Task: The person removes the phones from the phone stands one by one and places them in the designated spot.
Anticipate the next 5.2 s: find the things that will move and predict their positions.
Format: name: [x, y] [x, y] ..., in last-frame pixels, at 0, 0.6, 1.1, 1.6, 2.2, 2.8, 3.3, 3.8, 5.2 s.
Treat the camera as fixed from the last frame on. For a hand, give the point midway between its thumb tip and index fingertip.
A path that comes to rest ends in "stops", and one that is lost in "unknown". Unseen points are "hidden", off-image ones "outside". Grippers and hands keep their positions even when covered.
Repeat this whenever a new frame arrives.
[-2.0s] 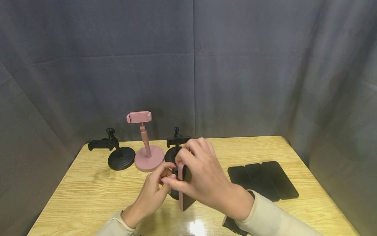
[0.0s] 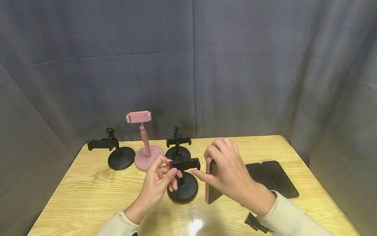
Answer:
smartphone in a pink case: [214, 181] [222, 183] [234, 187] [239, 189] [241, 190] [238, 191] [234, 191] [230, 189] [227, 187]
black phone stand with round base: [183, 178] [185, 176] [190, 173] [195, 164] [200, 157] [203, 150] [204, 146] [205, 143] [209, 142]
left hand: [176, 165] [177, 161] [182, 156] [188, 148] [195, 139] [199, 132] [200, 127] [203, 125] [210, 127]
right hand: [201, 166] [209, 167] [220, 171] [224, 173] [224, 173] [221, 176] [217, 176] [213, 174] [212, 171]

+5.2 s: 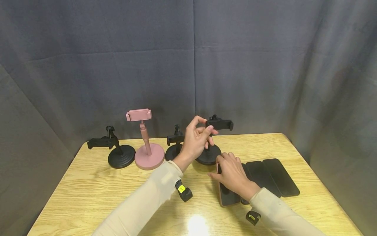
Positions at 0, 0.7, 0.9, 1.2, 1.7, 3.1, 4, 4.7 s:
left hand: [210, 125] [213, 134] [213, 135] [212, 135] [211, 135] stops

